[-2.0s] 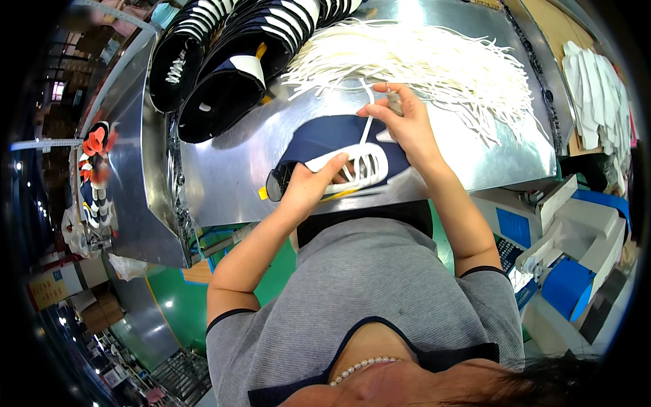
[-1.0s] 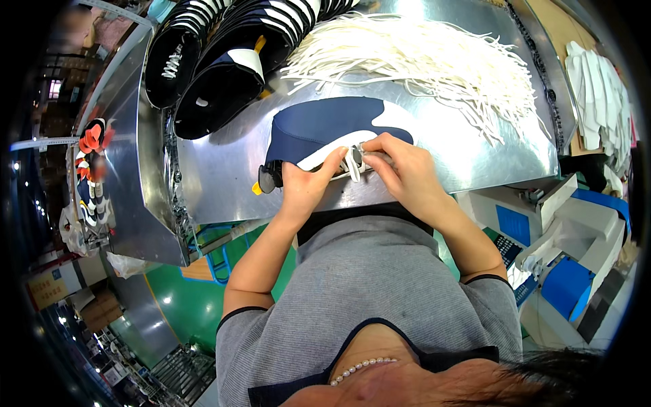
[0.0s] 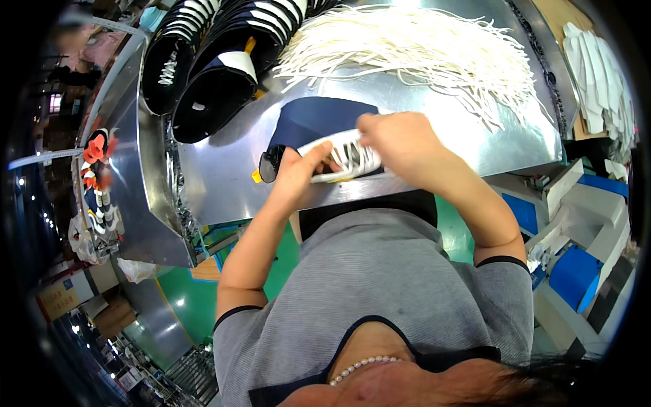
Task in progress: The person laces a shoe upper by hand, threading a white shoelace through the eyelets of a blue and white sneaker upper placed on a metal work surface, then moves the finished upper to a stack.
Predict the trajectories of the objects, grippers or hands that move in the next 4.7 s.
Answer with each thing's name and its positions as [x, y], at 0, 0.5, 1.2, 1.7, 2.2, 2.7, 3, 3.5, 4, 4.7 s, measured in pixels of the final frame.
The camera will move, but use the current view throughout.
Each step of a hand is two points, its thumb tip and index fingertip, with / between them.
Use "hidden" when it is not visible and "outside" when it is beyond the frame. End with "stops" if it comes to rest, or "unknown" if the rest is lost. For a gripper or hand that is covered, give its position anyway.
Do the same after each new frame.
blue and white sneaker upper: [328, 140] [326, 139] [326, 142] [326, 143] [342, 134] [343, 122] [330, 145] [330, 134] [334, 133] [339, 129]
white shoelace: [351, 158] [345, 152] [347, 152] [338, 154] [332, 151] [338, 132] [341, 165] [348, 143] [343, 135] [351, 132]
small lacing awl: [362, 128] [360, 120] [367, 113] [347, 156] [355, 225] [350, 187] [407, 168] [376, 156] [366, 135] [374, 162]
left hand: [329, 145]/[335, 152] [334, 149]/[330, 140] [330, 161]/[330, 143] [327, 152]/[331, 146] [316, 113]/[329, 126] [323, 98]/[335, 114] [329, 154]/[328, 145] [330, 163]/[325, 154] [337, 156]/[332, 145] [341, 157]/[331, 144]
right hand: [368, 137]/[369, 127] [354, 125]/[351, 114] [356, 115]/[357, 102] [346, 151]/[337, 145] [341, 210]/[334, 205] [337, 193]/[330, 183] [379, 175]/[373, 171] [359, 160]/[359, 162] [347, 140]/[350, 137] [360, 162]/[367, 160]

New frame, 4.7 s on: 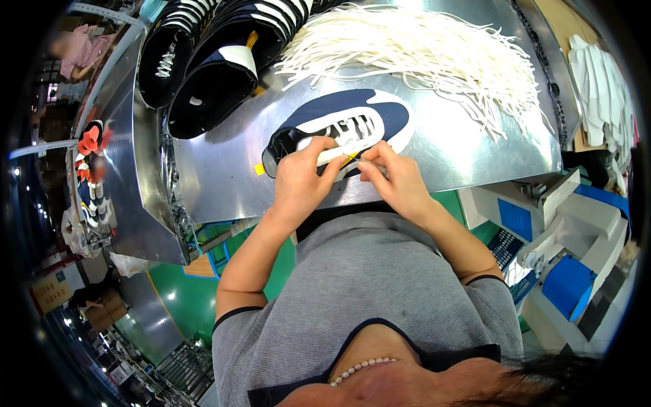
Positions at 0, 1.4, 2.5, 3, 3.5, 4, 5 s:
blue and white sneaker upper: [340, 130] [343, 145] [344, 139] [348, 133] [337, 136] [279, 178] [161, 80]
white shoelace: [352, 134] [357, 144] [360, 141] [364, 134] [348, 139] [257, 105] [161, 80]
small lacing awl: [374, 166] [385, 110] [374, 115] [409, 109] [383, 152] [345, 153] [324, 85]
left hand: [341, 160]/[331, 146] [341, 166]/[352, 160] [338, 146]/[334, 115] [312, 153]/[309, 129] [305, 161]/[301, 143] [269, 166]/[263, 144] [183, 116]/[174, 100]
right hand: [360, 165]/[367, 163] [374, 112]/[377, 107] [366, 125]/[366, 121] [393, 111]/[391, 104] [367, 160]/[365, 151] [330, 166]/[329, 160] [307, 80]/[308, 72]

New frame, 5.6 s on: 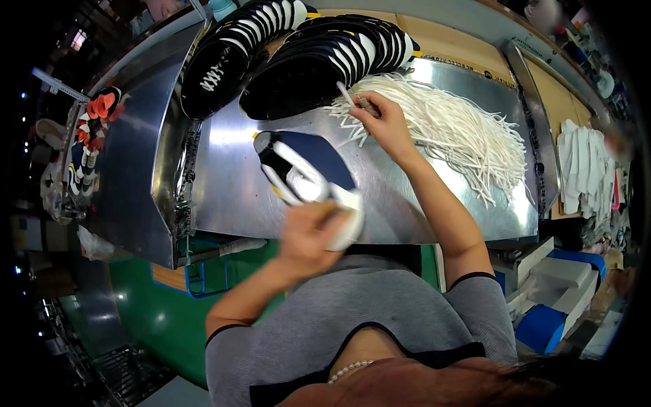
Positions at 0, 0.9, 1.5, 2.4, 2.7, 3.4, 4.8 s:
blue and white sneaker upper: [308, 183] [318, 203] [324, 183] [320, 223] [316, 187] [316, 163] [317, 181]
white shoelace: [348, 99] [367, 243] [377, 243] [377, 255] [384, 250] [384, 232] [375, 208]
small lacing awl: [367, 106] [375, 157] [380, 193] [409, 175] [419, 169] [411, 161] [373, 172]
left hand: [333, 229]/[331, 208] [332, 178]/[328, 204] [357, 180]/[369, 189] [361, 213]/[363, 196] [344, 197]/[346, 190] [335, 192]/[331, 181] [362, 192]/[351, 188]
right hand: [350, 113]/[351, 104] [361, 190]/[357, 191] [364, 190]/[361, 194] [366, 201]/[372, 192] [394, 188]/[399, 170] [392, 159]/[396, 150] [356, 172]/[357, 171]

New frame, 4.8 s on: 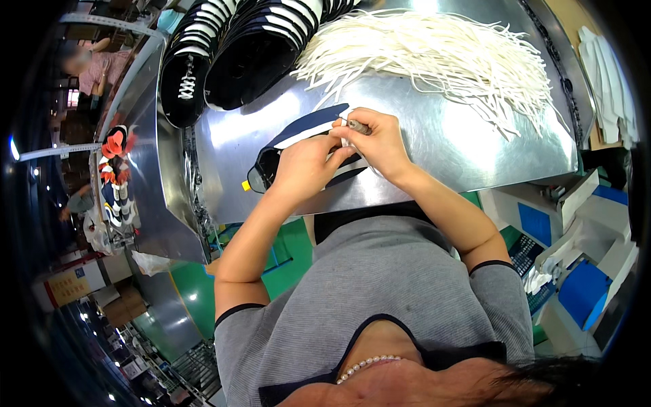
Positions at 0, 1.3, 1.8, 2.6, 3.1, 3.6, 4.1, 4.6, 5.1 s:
blue and white sneaker upper: [310, 148] [316, 139] [324, 138] [333, 139] [335, 140] [317, 136] [353, 143] [355, 135] [345, 136]
white shoelace: [368, 166] [356, 158] [387, 198] [379, 189] [377, 190] [357, 175] [278, 149] [356, 160] [397, 147]
small lacing awl: [356, 126] [376, 160] [415, 113] [407, 110] [405, 116] [404, 118] [429, 123] [423, 119] [395, 137]
left hand: [350, 152]/[340, 148] [327, 173]/[340, 152] [331, 171]/[346, 153] [341, 144]/[344, 146] [346, 144]/[348, 141] [280, 145]/[277, 141] [188, 150]/[186, 148] [326, 163]/[326, 159] [361, 136]/[360, 128]
right hand: [336, 132]/[339, 129] [374, 164]/[379, 148] [389, 131]/[393, 108] [377, 120]/[389, 108] [378, 130]/[391, 117] [378, 137]/[387, 118] [403, 135]/[410, 121] [400, 132]/[419, 116] [372, 141]/[375, 129]

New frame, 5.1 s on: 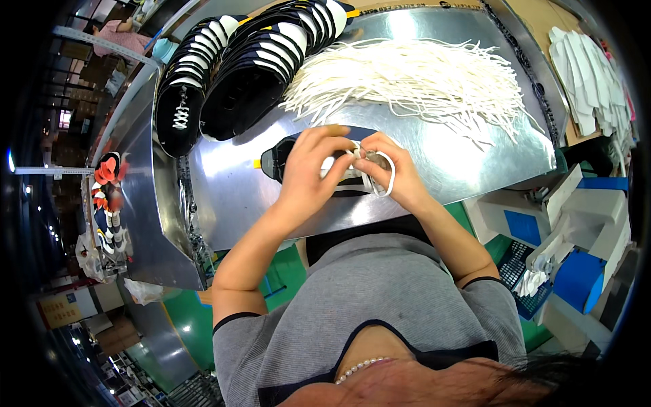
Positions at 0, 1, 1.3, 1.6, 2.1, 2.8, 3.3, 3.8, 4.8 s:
blue and white sneaker upper: [331, 161] [329, 165] [329, 167] [330, 167] [332, 170] [327, 174] [327, 180] [328, 172] [336, 174]
white shoelace: [378, 168] [357, 180] [357, 180] [357, 180] [351, 194] [358, 184] [348, 179] [351, 172] [356, 175]
small lacing awl: [376, 159] [357, 160] hidden hidden hidden hidden hidden hidden hidden
left hand: [346, 160]/[344, 153] [342, 168]/[339, 162] [339, 165]/[333, 158] [339, 167]/[335, 158] [343, 172]/[341, 166] [345, 173]/[342, 165] [315, 216]/[309, 211] [340, 195]/[323, 180] [346, 205]/[344, 193]
right hand: [355, 165]/[358, 153] [350, 165]/[357, 133] [361, 164]/[365, 152] [363, 164]/[368, 163] [351, 166]/[355, 160] [347, 148]/[354, 142] [354, 135]/[358, 131] [365, 187]/[365, 177] [351, 196]/[359, 192]

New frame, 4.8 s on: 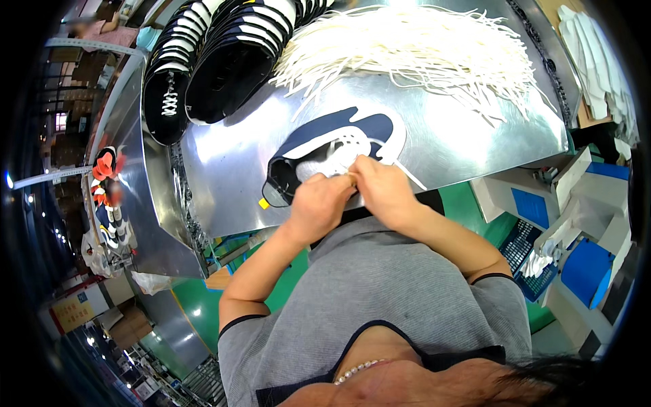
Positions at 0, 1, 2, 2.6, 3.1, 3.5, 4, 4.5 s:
blue and white sneaker upper: [334, 153] [344, 161] [348, 164] [350, 162] [351, 155] [341, 149] [337, 149] [307, 115]
white shoelace: [356, 153] [358, 175] [360, 166] [357, 165] [355, 175] [364, 148] [358, 146] [331, 118]
small lacing awl: hidden [366, 160] [369, 131] [377, 153] [390, 136] [400, 123] [388, 144] [373, 227]
left hand: [346, 185]/[343, 173] [353, 190]/[349, 185] [339, 150]/[333, 134] [346, 160]/[330, 135] [344, 165]/[335, 136] [334, 151]/[318, 123] [332, 170]/[321, 138] [326, 132]/[317, 128]
right hand: [351, 175]/[359, 171] [357, 168]/[352, 155] [352, 146]/[353, 146] [366, 155]/[371, 146] [354, 161]/[358, 152] [385, 135]/[386, 123] [379, 147]/[386, 136] [378, 224]/[371, 213]

